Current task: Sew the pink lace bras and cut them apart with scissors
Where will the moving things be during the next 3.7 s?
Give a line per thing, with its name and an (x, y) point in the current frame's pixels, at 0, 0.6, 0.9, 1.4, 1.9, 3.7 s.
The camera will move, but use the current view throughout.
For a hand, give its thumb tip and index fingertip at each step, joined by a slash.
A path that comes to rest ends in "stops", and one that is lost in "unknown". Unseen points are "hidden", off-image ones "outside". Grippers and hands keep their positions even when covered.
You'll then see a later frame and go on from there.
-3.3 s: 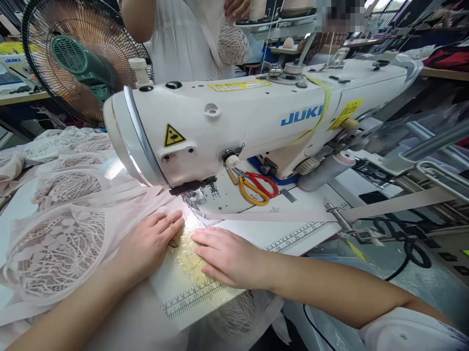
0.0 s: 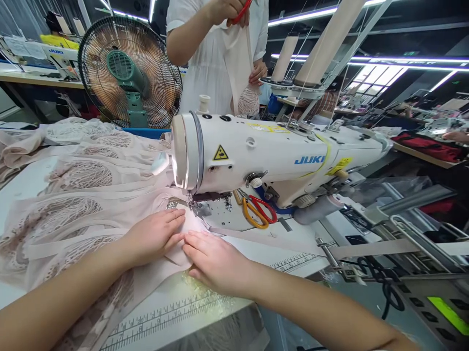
pink lace bra: (92, 249) (93, 242) (93, 240) (96, 237) (99, 234) hidden
left hand: (182, 234)/(187, 219) (177, 243)/(188, 226) (178, 241)/(188, 224) stops
right hand: (188, 274)/(182, 248) (207, 268)/(203, 252) (204, 271)/(199, 251) (200, 290)/(195, 258) (200, 289)/(194, 254) (246, 333)/(237, 317)

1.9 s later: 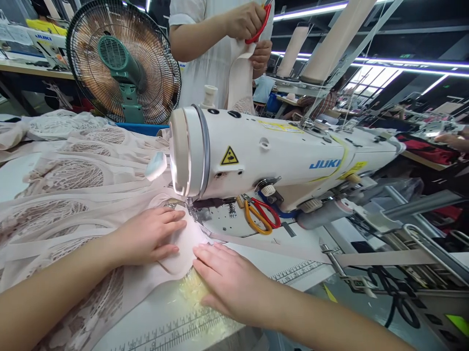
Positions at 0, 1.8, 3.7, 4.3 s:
pink lace bra: (84, 244) hidden (77, 178) (77, 178)
pink lace bra: hidden hidden (52, 304) (47, 285)
right hand: (200, 305)/(193, 265) (248, 349)/(238, 330) (185, 238)/(177, 239) (217, 289)/(207, 276)

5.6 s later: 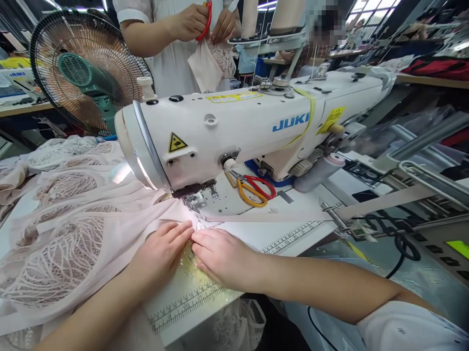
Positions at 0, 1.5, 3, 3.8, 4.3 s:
pink lace bra: (73, 263) (65, 250) (92, 281) (97, 277) (103, 273)
left hand: (182, 246)/(194, 232) (171, 216)/(179, 208) (147, 221)/(153, 220) (164, 211)/(172, 213) (177, 242)/(185, 224)
right hand: (197, 262)/(193, 251) (195, 266)/(191, 257) (196, 241)/(194, 240) (170, 300)/(154, 263) (173, 302)/(165, 266)

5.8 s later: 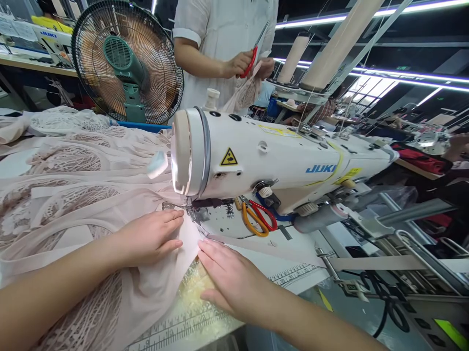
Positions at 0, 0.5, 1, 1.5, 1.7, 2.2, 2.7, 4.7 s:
pink lace bra: (92, 249) (92, 241) (86, 230) (78, 221) (74, 218) (71, 226) (49, 221) (86, 159)
pink lace bra: hidden hidden hidden hidden hidden outside outside (80, 305)
left hand: (180, 242)/(184, 223) (178, 232)/(182, 216) (171, 261)/(187, 250) (169, 236)/(183, 225) (168, 228)/(182, 219) (105, 295)/(108, 264) (74, 297)/(90, 261) outside
right hand: (199, 299)/(197, 254) (190, 290)/(192, 247) (179, 280)/(187, 238) (179, 278)/(187, 238) (184, 290)/(187, 249) (227, 346)/(218, 320) outside (39, 264)/(51, 259)

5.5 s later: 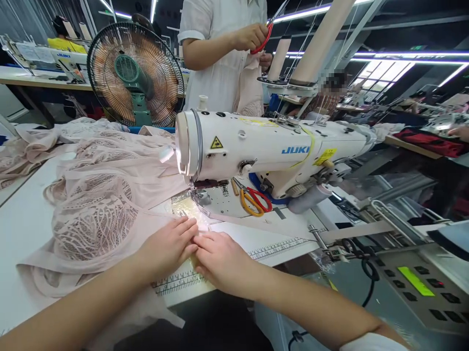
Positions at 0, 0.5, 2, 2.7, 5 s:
pink lace bra: (103, 234) (101, 227) (106, 218) (103, 208) (121, 233)
left hand: (197, 246)/(200, 231) (191, 220)/(184, 201) (180, 226)/(195, 215) (176, 209)/(192, 209) (181, 183)/(179, 186)
right hand: (198, 267)/(195, 256) (195, 265)/(189, 247) (183, 254)/(184, 237) (208, 240)/(202, 231) (157, 274)/(153, 247)

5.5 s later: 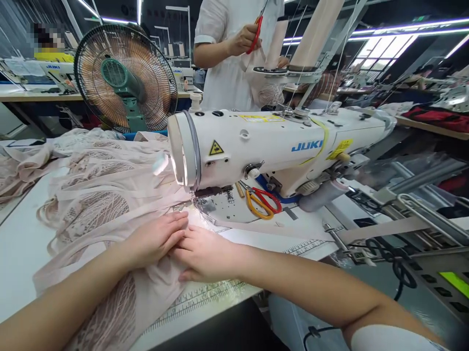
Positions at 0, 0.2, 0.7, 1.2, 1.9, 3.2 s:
pink lace bra: (114, 253) (112, 253) (113, 250) (113, 245) (106, 236) (103, 223)
left hand: (181, 230)/(189, 221) (183, 227)/(188, 215) (187, 225)/(191, 214) (188, 224)/(190, 210) (180, 249)/(197, 235) (137, 255)/(140, 231)
right hand: (179, 282)/(169, 253) (196, 277)/(188, 244) (209, 282)/(204, 243) (208, 273)/(204, 236) (196, 263)/(198, 227) (201, 257)/(197, 231)

